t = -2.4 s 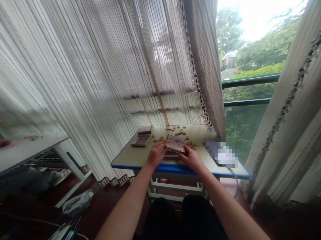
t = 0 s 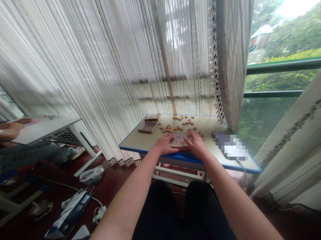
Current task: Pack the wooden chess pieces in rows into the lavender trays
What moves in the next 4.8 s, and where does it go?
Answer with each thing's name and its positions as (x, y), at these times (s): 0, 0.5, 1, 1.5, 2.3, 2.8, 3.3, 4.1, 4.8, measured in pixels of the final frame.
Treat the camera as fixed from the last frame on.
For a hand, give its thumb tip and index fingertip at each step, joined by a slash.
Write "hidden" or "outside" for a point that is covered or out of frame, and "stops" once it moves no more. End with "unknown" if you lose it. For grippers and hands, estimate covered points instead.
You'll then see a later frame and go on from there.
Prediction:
printed chess box lid: (180, 140) (179, 141) (179, 142) (178, 142) (198, 122) (202, 120) (204, 121) (208, 119) (206, 119)
lavender tray full of chess pieces: (181, 148) (181, 148) (180, 149) (178, 148) (198, 128) (202, 124) (203, 125) (208, 123) hidden
left hand: (179, 151)/(175, 138) (180, 151)/(175, 136) (177, 143)/(174, 136) (177, 138)/(179, 138) (192, 122)/(194, 121) (199, 117)/(200, 117) unknown
right hand: (185, 139)/(187, 132) (184, 139)/(185, 133) (185, 140)/(182, 136) (187, 140)/(185, 136) (205, 122)/(204, 121) (209, 122)/(206, 122) (210, 126)/(209, 125) (214, 127)/(213, 127) (210, 128)/(205, 124)

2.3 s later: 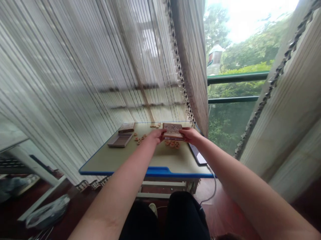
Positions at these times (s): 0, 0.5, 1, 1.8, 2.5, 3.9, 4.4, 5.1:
printed chess box lid: (173, 131) (178, 127) (180, 128) (184, 126) stops
lavender tray full of chess pieces: (173, 137) (181, 126) (182, 128) (184, 126) hidden hidden hidden hidden
shallow lavender tray with brown bottom: (121, 140) (121, 140) (121, 140) (121, 140) (121, 140) (121, 147) (129, 152) (125, 157)
left hand: (167, 131)/(168, 130) (175, 125)/(176, 124) unknown
right hand: (179, 131)/(178, 129) (184, 129)/(181, 130) (185, 133)/(185, 132) (189, 134)/(188, 134) (185, 136)/(180, 131) unknown

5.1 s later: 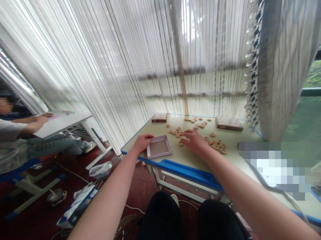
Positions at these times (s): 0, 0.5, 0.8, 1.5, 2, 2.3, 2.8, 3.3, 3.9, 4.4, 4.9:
shallow lavender tray with brown bottom: (159, 147) (168, 150) (184, 151) stops
left hand: (151, 139)/(154, 138) (163, 139)/(164, 139) (181, 133)/(179, 134) (175, 127)/(177, 126) (173, 127)/(176, 126) (172, 123)/(173, 121) (172, 123)/(173, 122) stops
right hand: (183, 139)/(181, 137) (192, 136)/(187, 135) (211, 124)/(209, 121) (209, 132)/(208, 128) (202, 129)/(200, 126) (194, 122)/(194, 121) (191, 123)/(191, 123) unknown

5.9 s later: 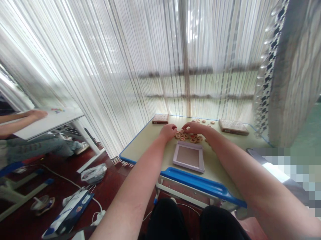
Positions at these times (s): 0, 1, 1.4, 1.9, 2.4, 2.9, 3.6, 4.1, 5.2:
round wooden chess piece: (184, 131) (191, 146) (184, 146) stops
left hand: (176, 130)/(177, 129) (182, 143)/(181, 144) (183, 144)/(184, 144) (182, 144)/(183, 144) (181, 144)/(183, 144) (181, 143)/(182, 143) (178, 128)/(179, 127) (179, 130)/(179, 127) (179, 132)/(178, 130)
right hand: (185, 131)/(183, 130) (192, 148)/(190, 146) (186, 151)/(184, 150) (185, 150)/(184, 148) (185, 150)/(184, 148) (185, 149)/(184, 148) (212, 131)/(208, 127) (209, 134)/(206, 128) unknown

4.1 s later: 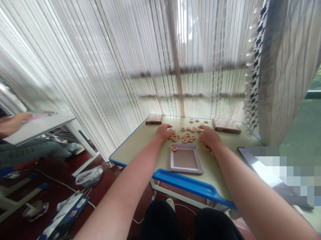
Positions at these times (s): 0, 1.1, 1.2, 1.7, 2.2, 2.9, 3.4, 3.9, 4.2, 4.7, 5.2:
round wooden chess piece: hidden hidden hidden (202, 133) (179, 146) (180, 153) (181, 151) (178, 151) (178, 152) (177, 152) (176, 155)
left hand: (171, 130)/(172, 128) (171, 132)/(170, 131) (171, 132)/(171, 131) (172, 132)/(171, 131) (171, 132)/(170, 130) (169, 135)/(165, 137) (174, 142)/(173, 135) (175, 145)/(175, 145) (175, 145)/(175, 145) (173, 145)/(175, 145) (168, 136)/(169, 131)

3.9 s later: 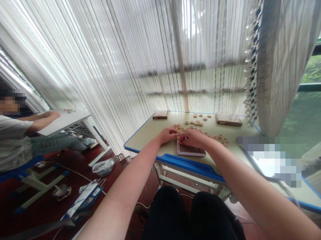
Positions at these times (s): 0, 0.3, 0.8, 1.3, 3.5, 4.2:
left hand: (179, 134)/(179, 135) (179, 134)/(179, 134) (177, 134)/(179, 134) (172, 127)/(173, 123) (173, 130)/(175, 129) (177, 134)/(179, 134)
right hand: (182, 142)/(180, 142) (182, 142)/(180, 142) (181, 141)/(182, 140) (196, 123)/(192, 120) (187, 140)/(186, 139) (181, 138)/(182, 137)

